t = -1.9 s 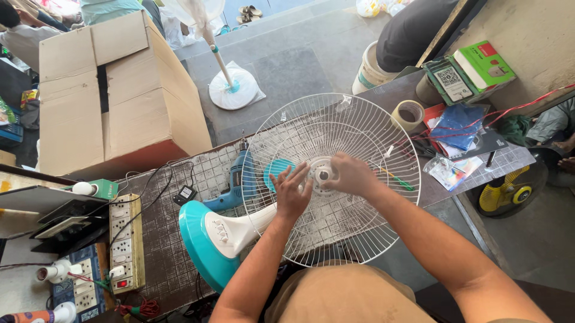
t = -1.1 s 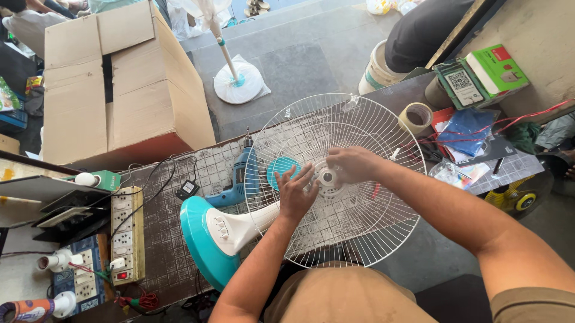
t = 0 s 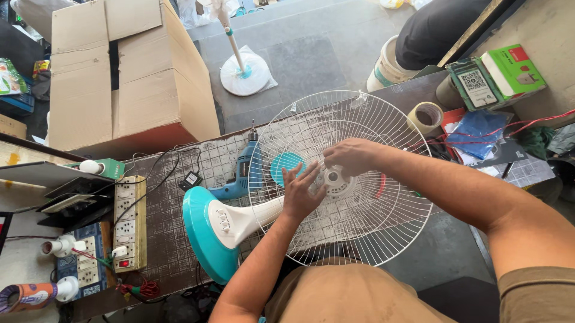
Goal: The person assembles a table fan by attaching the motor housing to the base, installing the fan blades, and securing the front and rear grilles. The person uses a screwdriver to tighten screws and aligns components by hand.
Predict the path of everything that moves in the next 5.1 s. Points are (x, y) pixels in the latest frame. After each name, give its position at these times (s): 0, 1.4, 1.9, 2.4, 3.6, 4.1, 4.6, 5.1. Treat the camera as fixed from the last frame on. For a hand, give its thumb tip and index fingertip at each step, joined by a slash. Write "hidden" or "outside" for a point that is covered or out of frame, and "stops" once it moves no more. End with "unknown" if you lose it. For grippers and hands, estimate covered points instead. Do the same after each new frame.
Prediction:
white and teal table fan body: (246, 220) (246, 220) (246, 220) (246, 220) (246, 220) (246, 220) (247, 232) (275, 203)
white wire rear grille: (340, 178) (339, 179) (339, 177) (339, 181) (335, 181) (336, 186) (350, 196) (335, 229)
left hand: (325, 188)/(320, 167) (331, 192)/(314, 166) (330, 190)/(317, 166) (329, 192)/(316, 168) (308, 196)/(297, 175) outside outside outside
right hand: (344, 179)/(331, 168) (343, 180)/(319, 178) (336, 187)/(321, 174) (338, 181)/(321, 177) (345, 181)/(334, 157) (448, 179)/(448, 165) (450, 211)/(424, 216) outside

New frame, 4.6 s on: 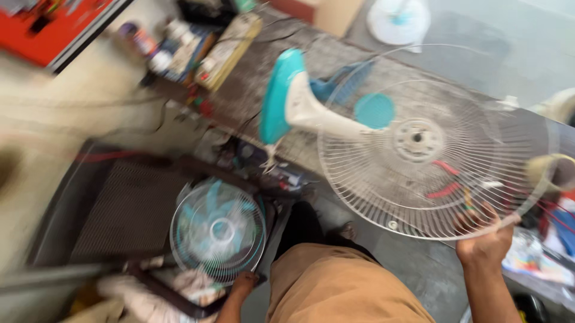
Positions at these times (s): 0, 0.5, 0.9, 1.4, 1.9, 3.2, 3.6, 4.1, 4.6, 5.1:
white and teal table fan body: (316, 115) (323, 129) stops
white wire front grille: (219, 230) (201, 257) (205, 253) (234, 258) (246, 226) (211, 206) stops
teal five-blade fan propeller: (219, 226) (219, 226) (219, 226) (219, 224) (219, 223) (174, 266) (193, 255) (250, 260) (323, 240) (387, 181)
clear plastic bag: (217, 231) (217, 231) (217, 231) (210, 222) (207, 235) (129, 301) (157, 293) (113, 289) (133, 264) (160, 205)
left hand: (268, 266)/(263, 265) (209, 283)/(205, 281) (174, 279)/(160, 285) (199, 250)/(180, 256) (203, 233)/(187, 240) outside/(123, 306) (142, 307)/(151, 294) (37, 318)/(45, 311) (132, 275)/(143, 278) (277, 207)/(301, 183)
right hand: (516, 216)/(482, 206) (321, 246)/(320, 248) (238, 243)/(247, 236) (266, 250)/(266, 250) (272, 251)/(269, 247) (204, 252)/(199, 245) (213, 227)/(213, 234) (237, 236)/(228, 232) (377, 260)/(374, 256) (481, 243)/(469, 235)

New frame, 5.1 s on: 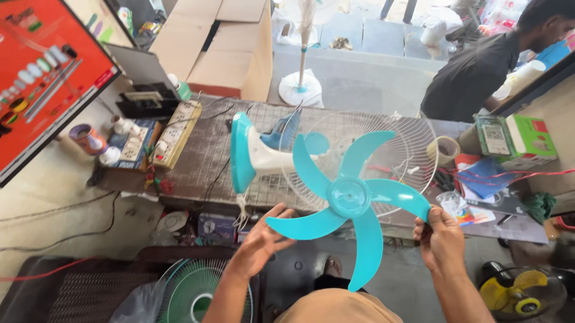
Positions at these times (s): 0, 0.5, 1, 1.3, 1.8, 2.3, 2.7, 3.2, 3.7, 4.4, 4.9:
white and teal table fan body: (265, 159) (265, 159) (265, 159) (291, 154) (288, 155) (284, 158) (287, 161) (287, 162) (289, 159) (279, 139) (279, 139)
white wire rear grille: (361, 166) (361, 166) (361, 166) (373, 156) (371, 152) (365, 151) (365, 154) (363, 153) (375, 153) (364, 133) (364, 133)
teal five-blade fan propeller: (349, 197) (386, 101) (384, 105) (374, 113) (371, 136) (377, 132) (373, 133) (373, 135) (365, 136) (368, 111) (371, 116)
left hand: (262, 232)/(277, 210) (338, 124)/(350, 120) (310, 168)/(293, 158) (324, 193)/(313, 184) (338, 190)/(327, 180) (338, 189)/(327, 182) (345, 185)/(333, 182) (346, 183)/(335, 181) (341, 199)/(331, 189) (348, 126)/(340, 132) (333, 139)/(338, 141)
right hand: (433, 208)/(423, 206) (384, 152)/(370, 106) (392, 109)/(382, 107) (396, 128)/(382, 110) (375, 139)/(377, 132) (370, 122)/(388, 128) (368, 122)/(388, 130) (364, 125)/(389, 129) (357, 144)/(377, 140) (387, 134)/(388, 121) (384, 131)/(380, 125)

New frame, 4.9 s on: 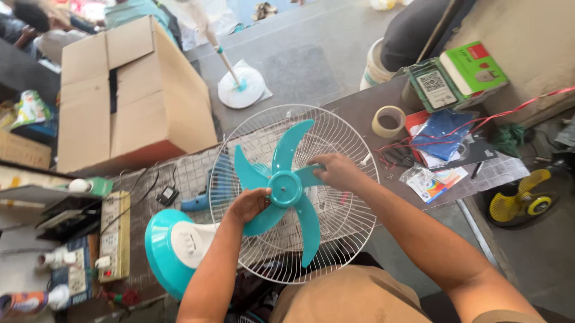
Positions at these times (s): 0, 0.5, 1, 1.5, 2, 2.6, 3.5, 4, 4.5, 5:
white and teal table fan body: (202, 244) (202, 244) (214, 222) (207, 222) (207, 225) (185, 238) (185, 238) (185, 238) (185, 238) (194, 250)
white wire rear grille: (292, 193) (292, 193) (307, 187) (309, 187) (277, 194) (277, 194) (277, 194) (277, 194) (277, 194) (303, 190)
teal five-blade fan propeller: (285, 188) (281, 179) (278, 180) (278, 180) (278, 180) (278, 180) (253, 167) (252, 171) (244, 155) (249, 170)
left hand: (269, 188)/(277, 182) (258, 180)/(265, 180) (226, 151)/(230, 156) (220, 219)/(221, 216) (219, 217)/(215, 212) (261, 200)/(240, 181) (258, 180)/(250, 174) (258, 182)/(250, 178) (250, 168)/(241, 161) (262, 169)/(252, 160)
right hand: (316, 166)/(310, 157) (401, 164)/(397, 166) (390, 183)/(385, 175) (391, 185)/(387, 179) (420, 185)/(401, 191) (344, 143)/(345, 137) (332, 122)/(336, 107) (332, 123)/(339, 106) (333, 129)/(339, 110) (334, 117)/(334, 106)

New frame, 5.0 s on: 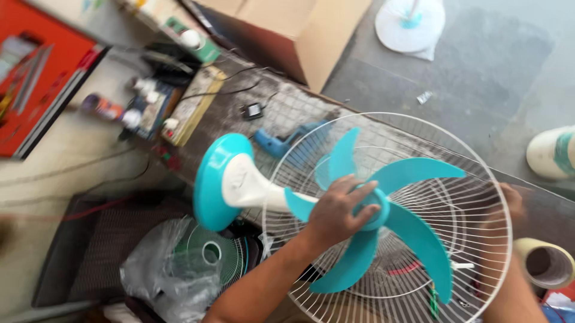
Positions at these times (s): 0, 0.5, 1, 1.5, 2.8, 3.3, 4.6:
white and teal table fan body: (259, 190) (257, 226) (285, 213) (284, 203) (250, 222) (274, 238) (274, 238)
white wire rear grille: (386, 220) (389, 253) (392, 259) (401, 244) (330, 233) (355, 234) (355, 234)
teal five-blade fan propeller: (367, 208) (342, 286) (336, 296) stops
left hand: (377, 208)/(373, 182) (357, 309)/(355, 268) (222, 271)/(207, 249) (266, 187)/(264, 173) (309, 292)/(319, 260) (328, 297)/(341, 258) (328, 283)/(338, 262)
right hand: (496, 187)/(510, 175) (483, 287)/(485, 275) (470, 290)/(473, 274) (457, 290)/(455, 276) (391, 292)/(400, 267) (374, 319)/(375, 316) outside

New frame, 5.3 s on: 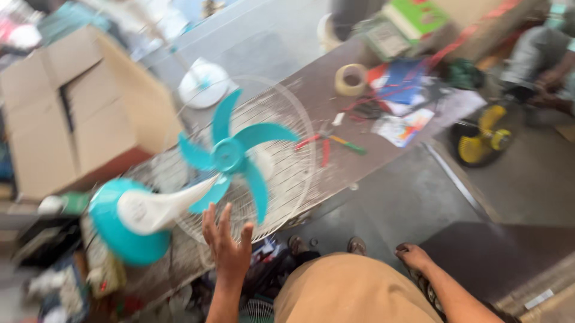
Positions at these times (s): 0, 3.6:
right hand: (387, 248)/(390, 244) (363, 215)/(362, 215)

